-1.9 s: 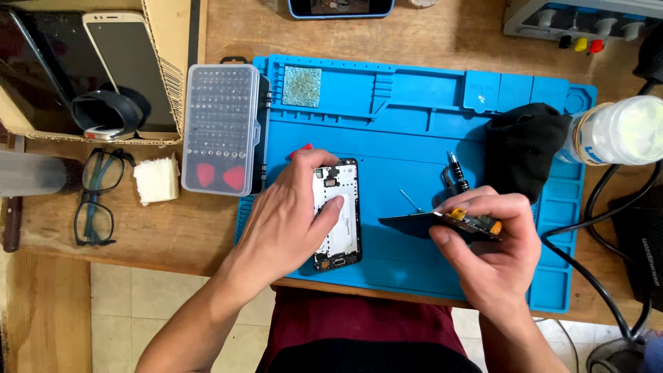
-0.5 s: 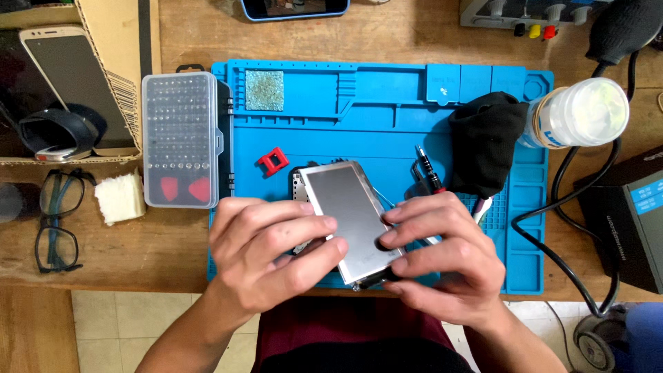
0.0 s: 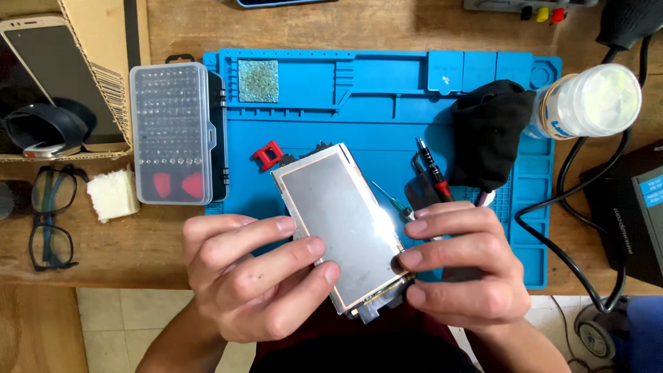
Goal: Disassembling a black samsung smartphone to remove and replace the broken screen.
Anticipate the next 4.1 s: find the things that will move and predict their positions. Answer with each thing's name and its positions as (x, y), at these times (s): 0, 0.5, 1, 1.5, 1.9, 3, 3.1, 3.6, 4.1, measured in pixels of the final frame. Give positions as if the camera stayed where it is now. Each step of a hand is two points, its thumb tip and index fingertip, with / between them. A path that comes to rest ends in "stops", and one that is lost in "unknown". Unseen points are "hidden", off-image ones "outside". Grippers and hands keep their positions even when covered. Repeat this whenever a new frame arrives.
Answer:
phone screen panel with silver back: (342, 230) (358, 258) (378, 298) (366, 296) (296, 301) (293, 262) (292, 264) (284, 265) (279, 263)
left hand: (324, 265)/(332, 271) (326, 277)/(338, 277) (351, 293)/(349, 283) (334, 290)/(338, 278) (273, 296)/(294, 284) (308, 290)/(301, 230) (311, 297)/(302, 231) (303, 297)/(292, 235) (304, 300)/(290, 243)
right hand: (416, 294)/(416, 294) (428, 312)/(430, 302) (417, 312)/(448, 288) (433, 327)/(435, 276) (351, 323)/(338, 293) (320, 265)/(329, 270) (320, 267)/(329, 271) (314, 278)/(323, 269) (309, 279)/(323, 272)

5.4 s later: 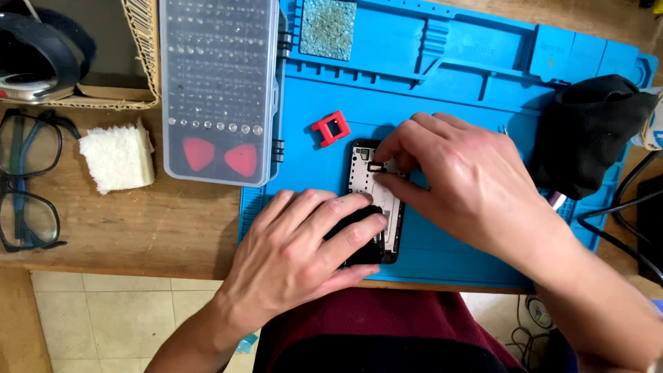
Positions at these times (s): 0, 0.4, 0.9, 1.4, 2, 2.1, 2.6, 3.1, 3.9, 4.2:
phone screen panel with silver back: (350, 236) (350, 236) (350, 238) (402, 272) (448, 270) (459, 272) (469, 268) (483, 246) (512, 253) (545, 256)
small orange flex connector: (377, 166) (378, 167) (407, 196) (446, 237) hidden hidden hidden (501, 252) (499, 261) (499, 263)
left hand: (385, 262)/(378, 218) (382, 260)/(378, 215) (386, 264)/(377, 219) (394, 290)/(417, 220) (429, 203)/(457, 206) (448, 210)/(457, 203) (468, 237)/(449, 210) (479, 249)/(460, 273) (525, 271)/(470, 294) (542, 279)/(517, 263)
right hand: (379, 174)/(388, 158) (385, 172)/(391, 165) (414, 181)/(415, 178) (478, 245)/(475, 241) (527, 224)/(544, 209) (522, 224)/(541, 209) (520, 226)/(546, 214) (541, 255)/(557, 255) (542, 286)/(542, 279) (542, 292)/(543, 280)

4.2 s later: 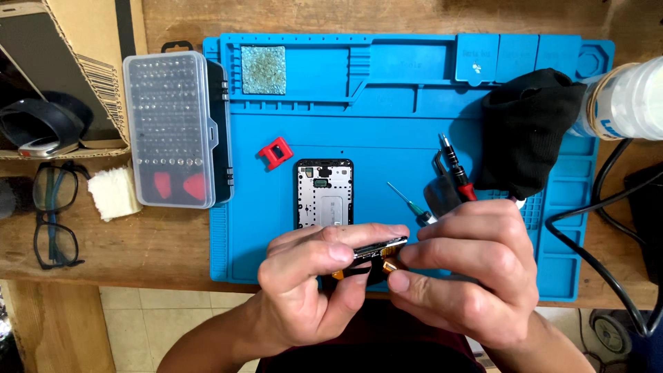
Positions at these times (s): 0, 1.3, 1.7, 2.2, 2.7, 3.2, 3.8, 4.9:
phone screen panel with silver back: (371, 255) (376, 251) (374, 247) (367, 242) (370, 232) (358, 219) (269, 213) (258, 225)
small orange flex connector: (390, 266) (395, 256) (386, 257) (389, 258) (384, 247) (369, 223) (355, 201) hidden
left hand: (366, 276)/(344, 262) (359, 261)/(357, 288) (363, 259)/(361, 282) (356, 258)/(350, 272) (359, 244)/(352, 262) (345, 226)/(337, 262) (236, 198)/(200, 181) (220, 198)/(193, 152)
right hand: (395, 290)/(397, 279) (395, 276)/(404, 268) (388, 283)/(396, 268) (397, 259)/(406, 260) (389, 247)/(436, 220) (433, 225)/(469, 215) (362, 211)/(370, 196) (372, 217)/(375, 214)

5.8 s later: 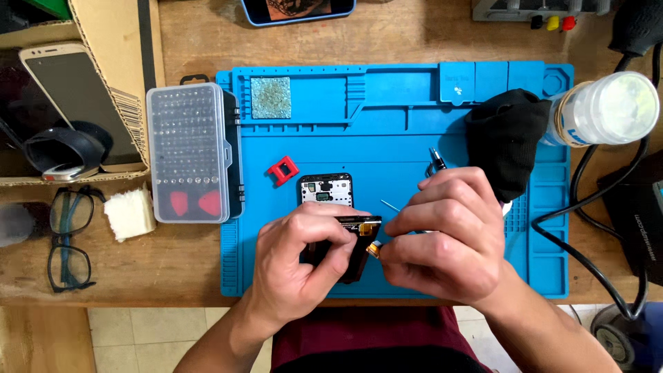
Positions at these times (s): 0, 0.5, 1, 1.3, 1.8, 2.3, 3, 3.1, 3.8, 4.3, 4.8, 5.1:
phone screen panel with silver back: (344, 247) (345, 251) (346, 245) (346, 246) (341, 251) (343, 249) (332, 254) (333, 254) (352, 244) (326, 231) (321, 226) (324, 220)
small orange flex connector: (374, 249) (364, 244) (366, 239) (366, 257) (367, 261) (367, 257) (373, 255) (374, 257) (363, 277) (357, 289) hidden hidden
left hand: (350, 238)/(345, 235) (357, 244)/(350, 232) (356, 238)/(358, 235) (370, 246)/(354, 226) (364, 250)/(356, 242) (362, 258)/(360, 247) (362, 253)/(362, 259) (359, 256)/(363, 261) (352, 233)/(354, 217) (312, 212)/(304, 193) (301, 211)/(299, 178) (302, 208)/(302, 170)
right hand: (379, 242)/(386, 243) (373, 251)/(371, 241) (365, 251)/(372, 234) (378, 258)/(376, 248) (374, 260)/(374, 254) (376, 256)/(375, 251) (369, 271)/(378, 243) (367, 271)/(380, 244) (366, 237)/(383, 232) (377, 244)/(392, 238) (346, 296)/(368, 289) (352, 300)/(367, 294)

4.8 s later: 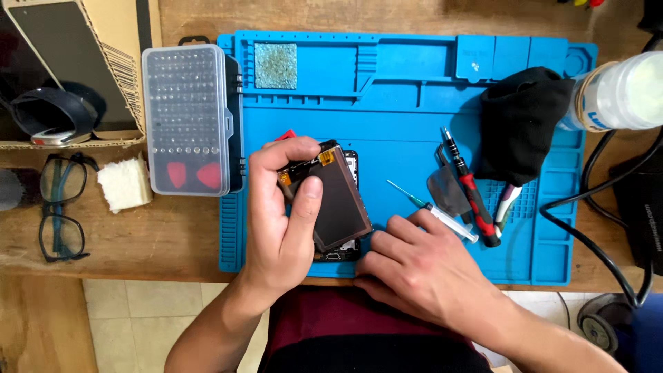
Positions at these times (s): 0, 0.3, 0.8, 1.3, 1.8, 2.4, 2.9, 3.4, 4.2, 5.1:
phone screen panel with silver back: (329, 200) (334, 192) (359, 191) (364, 208) (361, 195) (384, 213) (369, 177) (377, 95) (378, 80) (378, 82)
small orange flex connector: hidden hidden hidden (363, 205) (349, 193) (378, 213) (361, 178) (369, 97) (371, 83) (373, 84)
left hand: (310, 183)/(307, 149) (310, 181)/(311, 141) (333, 187)/(338, 129) (347, 199)/(350, 136) (341, 187)/(339, 129) (366, 243)/(351, 139) (359, 212)/(319, 134) (352, 202)/(306, 127) (372, 247)/(372, 232) (291, 228)/(288, 226)
right hand: (350, 275)/(372, 269) (356, 279)/(371, 274) (420, 217)/(426, 214) (380, 203)/(378, 196) (386, 236)/(395, 189) (442, 218)/(403, 177) (394, 220)/(403, 135) (396, 128)/(415, 45) (394, 123)/(397, 78) (354, 139)/(370, 141)

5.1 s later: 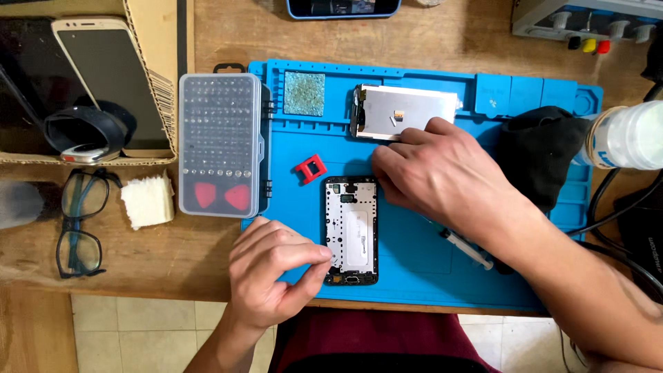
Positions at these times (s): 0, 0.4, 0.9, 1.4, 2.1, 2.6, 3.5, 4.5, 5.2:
opened black smartphone body: (350, 230) (350, 230) (350, 230) (350, 230) (363, 225) (385, 215) stops
red and black precision screwdriver: (500, 253) (500, 253) (500, 253) (500, 253) (500, 253) (481, 210) (484, 269) (503, 266) (422, 278)
left hand: (327, 255)/(325, 253) (325, 250)/(321, 246) (321, 245)/(324, 241) (355, 258)/(347, 245) (383, 275)/(376, 240) (396, 270)/(387, 222) (392, 269)/(382, 262) (352, 245)/(352, 245) (336, 247)/(349, 244)
right hand: (380, 167)/(397, 170) (420, 166)/(431, 161) (433, 142)/(443, 140) (485, 257)/(494, 262) (480, 265)/(496, 253) (489, 253)/(508, 247) (533, 274)/(545, 264) (522, 283)/(613, 259) (434, 302)/(466, 277)

